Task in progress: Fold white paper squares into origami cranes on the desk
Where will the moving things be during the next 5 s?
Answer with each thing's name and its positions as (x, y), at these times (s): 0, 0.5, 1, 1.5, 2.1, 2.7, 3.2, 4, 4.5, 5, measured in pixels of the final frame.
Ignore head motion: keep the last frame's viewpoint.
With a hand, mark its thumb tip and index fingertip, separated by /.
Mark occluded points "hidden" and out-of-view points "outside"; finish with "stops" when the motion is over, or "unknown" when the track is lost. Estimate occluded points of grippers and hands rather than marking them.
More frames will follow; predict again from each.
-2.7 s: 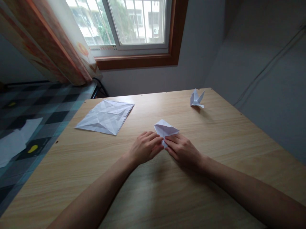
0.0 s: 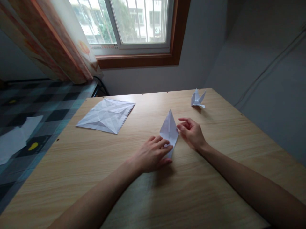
partly folded white origami paper: (169, 135) (165, 136) (165, 140) (164, 142) (166, 140) (167, 144) (164, 146) (164, 144) stops
left hand: (171, 162)/(173, 150) (157, 138)/(157, 130) (159, 141)/(158, 141) (170, 159)/(162, 138) (165, 158)/(165, 138) (163, 155)/(164, 140) (158, 141)/(160, 143) (162, 148)/(163, 137) (162, 149)/(159, 136) (161, 148)/(157, 129)
right hand: (178, 125)/(178, 121) (174, 134)/(171, 125) (174, 138)/(170, 140) (165, 151)/(159, 134) (169, 149)/(167, 130) (175, 140)/(174, 141) (172, 141)/(174, 145) (170, 141)/(168, 135) (170, 141)/(168, 135) (171, 138)/(171, 139)

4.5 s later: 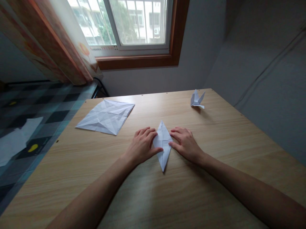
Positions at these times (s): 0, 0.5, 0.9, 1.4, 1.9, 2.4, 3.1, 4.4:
partly folded white origami paper: (163, 143) (163, 144) (164, 145) (167, 138) (169, 141) (164, 140) (164, 139) (166, 141)
left hand: (162, 150)/(159, 136) (161, 149)/(157, 130) (157, 139)/(156, 140) (160, 138)/(159, 137) (157, 139)/(159, 141) (159, 140)/(156, 141) (157, 140)/(156, 132) (163, 151)/(165, 137)
right hand: (169, 142)/(168, 136) (171, 138)/(170, 140) (171, 137)/(170, 139) (173, 135)/(172, 135) (178, 138)/(173, 140) (170, 138)/(170, 140) (171, 136)/(170, 133) (168, 148)/(163, 133)

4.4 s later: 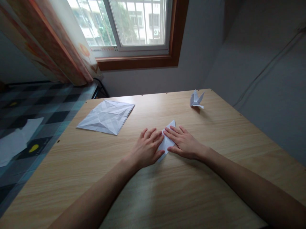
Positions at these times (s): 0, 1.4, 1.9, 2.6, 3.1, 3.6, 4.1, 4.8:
left hand: (163, 151)/(165, 137) (163, 148)/(158, 146) (161, 146)/(159, 147) (161, 144)/(161, 143) (160, 148)/(163, 147) stops
right hand: (168, 148)/(163, 133) (178, 134)/(180, 136) (170, 146)/(171, 144) (167, 142)/(167, 141) (174, 145)/(173, 149) (169, 139)/(164, 133) (171, 138)/(165, 140) (170, 140)/(168, 141)

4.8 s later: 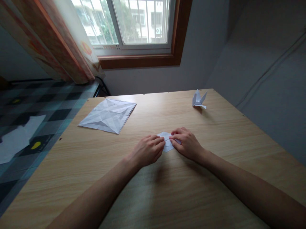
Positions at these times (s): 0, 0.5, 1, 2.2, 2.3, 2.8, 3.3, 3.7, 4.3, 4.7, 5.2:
left hand: (163, 148)/(165, 146) (164, 148)/(166, 146) (164, 147)/(166, 147) (161, 147)/(163, 146) (162, 149)/(164, 146) (162, 148)/(158, 150) (162, 145)/(160, 145) (162, 149)/(165, 147) (160, 151)/(163, 148) (163, 149)/(166, 144) (163, 149)/(165, 144)
right hand: (171, 140)/(169, 141) (172, 139)/(169, 134) (172, 140)/(171, 139) (171, 146)/(171, 152) (172, 147)/(172, 152) (170, 146)/(174, 151) (170, 143)/(173, 146) (171, 148)/(168, 148) (177, 146)/(176, 151) (170, 138)/(165, 132) (170, 137)/(164, 134)

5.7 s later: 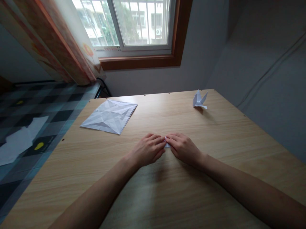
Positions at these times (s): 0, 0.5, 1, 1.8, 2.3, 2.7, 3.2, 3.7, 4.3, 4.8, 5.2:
partly folded white origami paper: (167, 142) (169, 142) (168, 144) (163, 133) (161, 133) (162, 133) (158, 132) (155, 130) (156, 132) (159, 137) (161, 139)
left hand: (164, 150)/(167, 145) (164, 148)/(166, 145) (164, 148)/(165, 145) (161, 135)/(155, 122) (162, 135)/(156, 130) (163, 137)/(157, 135) (159, 134)/(161, 137) (159, 134)/(162, 134) (162, 137)/(164, 139) (162, 137)/(164, 139) (160, 134)/(160, 137)
right hand: (170, 144)/(164, 142) (178, 146)/(172, 145) (171, 141)/(165, 137) (166, 134)/(169, 127) (163, 135)/(166, 134) (163, 134)/(168, 132) (163, 140)/(160, 138) (162, 143)/(157, 141) (166, 139)/(160, 136) (164, 135)/(165, 132) (162, 134)/(165, 137)

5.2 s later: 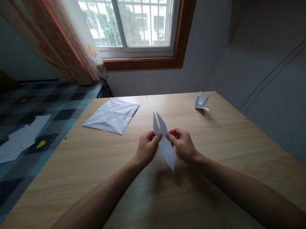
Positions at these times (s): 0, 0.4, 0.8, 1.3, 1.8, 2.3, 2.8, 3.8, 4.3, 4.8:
partly folded white origami paper: (164, 140) (165, 141) (165, 142) (165, 140) (166, 141) (167, 141) (166, 140) (162, 138) (163, 140) (164, 129)
left hand: (163, 135)/(162, 138) (165, 137)/(163, 140) (163, 137)/(158, 138) (161, 136)/(160, 134) (162, 142)/(161, 136) (165, 140)/(162, 138) (163, 138)/(156, 138) (162, 137)/(163, 136) (158, 136)/(157, 135) (165, 139)/(161, 136)
right hand: (165, 134)/(167, 137) (164, 136)/(167, 138) (165, 136)/(166, 133) (172, 139)/(169, 134) (172, 141)/(170, 135) (169, 139)/(170, 138) (168, 138)/(172, 131) (167, 143)/(161, 136) (167, 143)/(165, 138) (167, 139)/(170, 138)

